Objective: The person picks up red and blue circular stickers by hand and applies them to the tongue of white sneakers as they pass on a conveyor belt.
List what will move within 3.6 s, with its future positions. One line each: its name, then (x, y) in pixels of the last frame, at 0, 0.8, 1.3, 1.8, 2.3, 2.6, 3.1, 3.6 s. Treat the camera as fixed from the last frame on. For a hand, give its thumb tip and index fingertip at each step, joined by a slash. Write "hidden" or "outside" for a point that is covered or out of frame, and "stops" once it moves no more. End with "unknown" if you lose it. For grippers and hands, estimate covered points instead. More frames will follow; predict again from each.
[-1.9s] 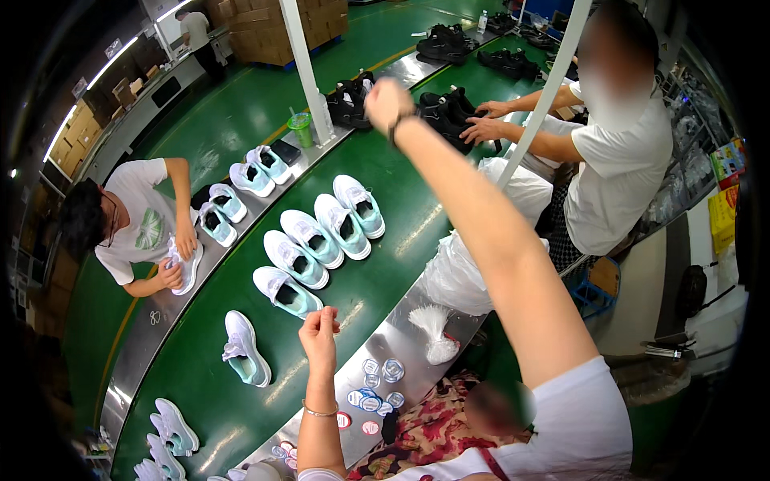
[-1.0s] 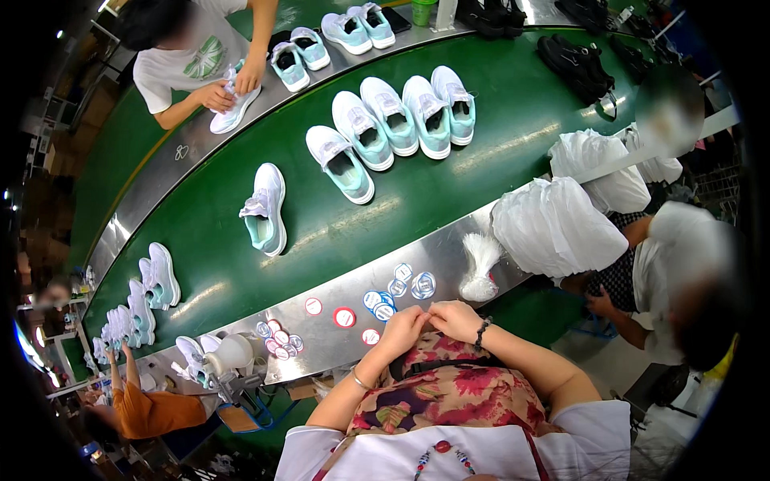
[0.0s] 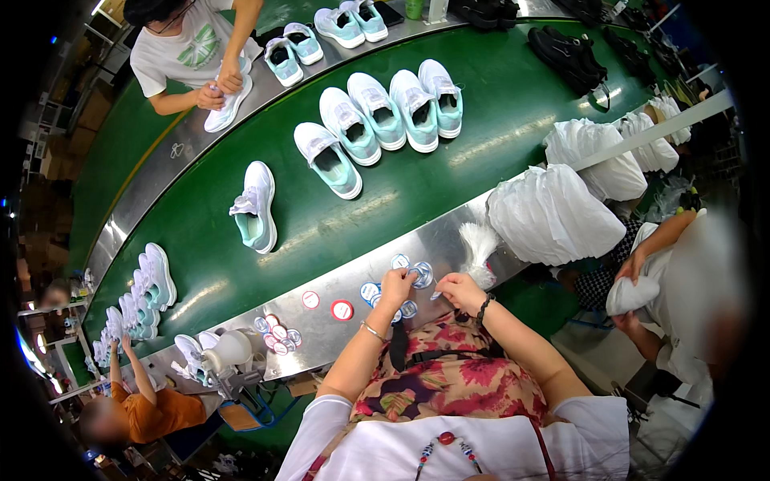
blue round sticker tag: hidden (375, 289) (378, 288) (385, 289) (389, 288) (392, 294) (394, 311) (400, 302)
left hand: (414, 275)/(409, 277) (380, 298)/(374, 290) (381, 293)/(376, 289) (385, 287)/(389, 285) (389, 288)/(392, 285) (392, 294)/(396, 293) (389, 306)/(393, 311) (361, 306)/(350, 313)
right hand: (439, 288)/(439, 291) (445, 286)/(446, 289) (442, 284)/(444, 288) (393, 287)/(396, 288) (392, 283)/(397, 285) (397, 296)/(401, 296) (399, 311)/(403, 309) (401, 305)/(409, 303)

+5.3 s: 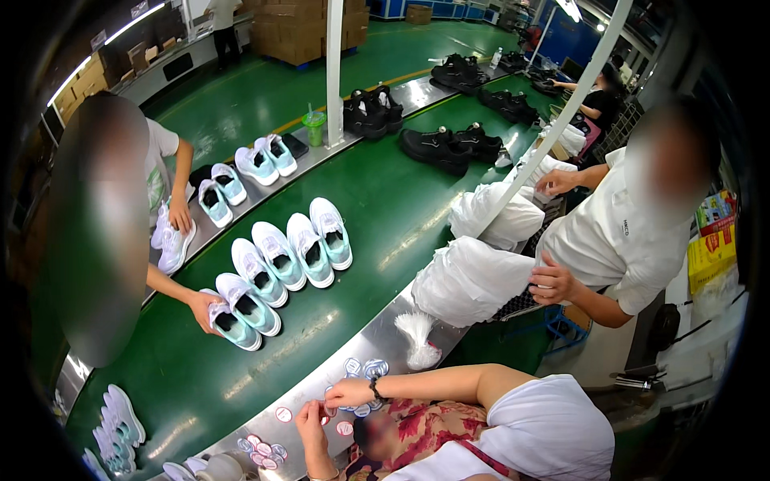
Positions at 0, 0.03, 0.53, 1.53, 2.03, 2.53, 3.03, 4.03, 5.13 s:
white and mint sneaker: (231, 322) (231, 322) (231, 322) (277, 297) (261, 329) (260, 332) (252, 332) stops
red round sticker tag: (325, 412) (325, 414) (315, 398) (331, 313) (297, 333) (279, 339) (279, 342) hidden hidden
left hand: (316, 403)/(321, 404) (316, 402)/(321, 403) (314, 390)/(313, 394) (317, 324)/(309, 318) (277, 361)/(270, 352) (278, 356)/(274, 353) (271, 362)/(270, 364) (271, 352)/(270, 354) (274, 357)/(274, 355)
right hand: (328, 405)/(331, 406) (327, 406)/(331, 406) (323, 396)/(321, 394) (334, 308)/(336, 311) (301, 335)/(301, 336) (287, 342)/(287, 342) (290, 341)/(283, 339) (271, 347)/(267, 343) (274, 350)/(271, 344)

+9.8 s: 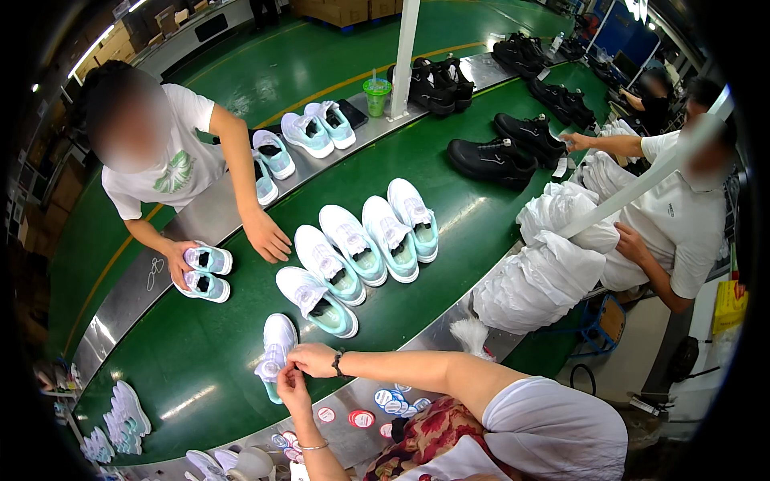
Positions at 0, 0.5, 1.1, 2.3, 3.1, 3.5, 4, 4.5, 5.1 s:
white and mint sneaker: (277, 355) (277, 355) (277, 355) (253, 375) (228, 248) stops
stack of white paper shoe stuffing: (537, 284) (537, 284) (537, 284) (537, 284) (508, 307) (506, 316) (521, 307) (529, 298) (503, 318)
left hand: (297, 371)/(294, 366) (299, 377)/(289, 369) (298, 376)/(289, 370) (251, 379)/(253, 377) (438, 325)/(430, 300) (481, 301)/(474, 285) (468, 302)/(469, 298) (484, 353)/(497, 315) (461, 364)/(499, 332)
right hand: (298, 365)/(294, 363) (300, 371)/(298, 371) (296, 376)/(291, 376) (577, 304)/(574, 293) (554, 309)/(560, 300) (527, 340)/(547, 310) (539, 336)/(554, 314) (544, 331)/(558, 311) (509, 349)/(536, 321)

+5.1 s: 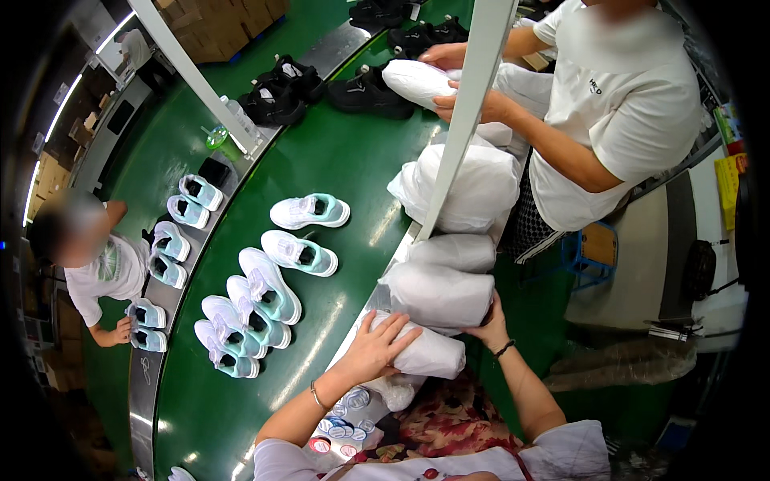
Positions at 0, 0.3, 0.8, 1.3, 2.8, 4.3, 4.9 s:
stack of white paper shoe stuffing: (433, 303) (432, 301) (432, 298) (433, 296) (431, 275) stops
left hand: (393, 372)/(419, 329) (400, 366)/(426, 317) (404, 377)/(410, 322) (402, 355)/(366, 311) (376, 348)/(359, 328) (358, 345)/(345, 334) (352, 348)/(342, 339)
right hand: (461, 331)/(488, 286) (451, 324)/(470, 294) (468, 333)/(489, 285) (487, 343)/(478, 329) (436, 376)/(430, 372) (429, 350)/(422, 346) (422, 342)/(415, 339)

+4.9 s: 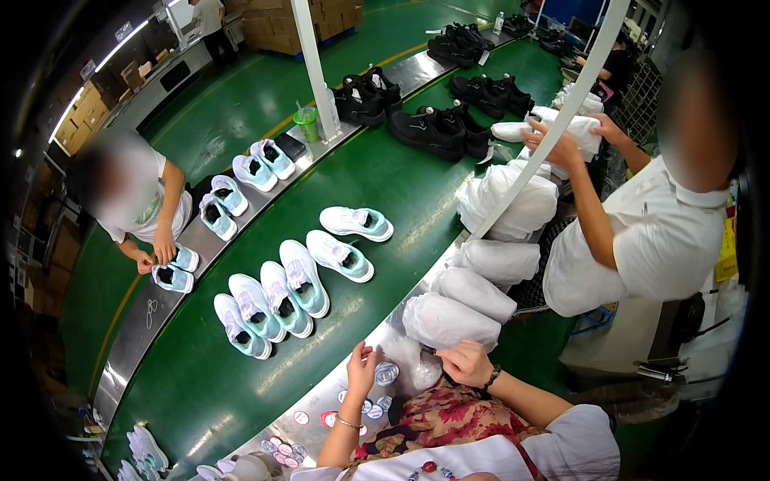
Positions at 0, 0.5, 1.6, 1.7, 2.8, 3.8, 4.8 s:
white and mint sneaker: (242, 327) (242, 327) (242, 327) (242, 327) (220, 349) (217, 358) (217, 358)
white and mint sneaker: (256, 308) (256, 308) (256, 308) (256, 308) (240, 334) (232, 342) (232, 342)
white and mint sneaker: (286, 299) (286, 299) (286, 299) (286, 299) (292, 308) (284, 314) (279, 318)
white and mint sneaker: (304, 278) (304, 278) (304, 278) (304, 278) (298, 277) (328, 218) (326, 231)
left hand: (373, 353)/(365, 342) (376, 351)/(366, 340) (371, 351)/(362, 341) (363, 352)/(354, 342) (259, 368)/(247, 361) (286, 339)/(275, 329) (372, 375)/(367, 367)
right hand: (448, 359)/(443, 355) (448, 353)/(444, 349) (428, 353)/(422, 350) (421, 354)/(415, 351) (314, 311)/(309, 312) (359, 242)/(349, 231) (398, 364)/(392, 355)

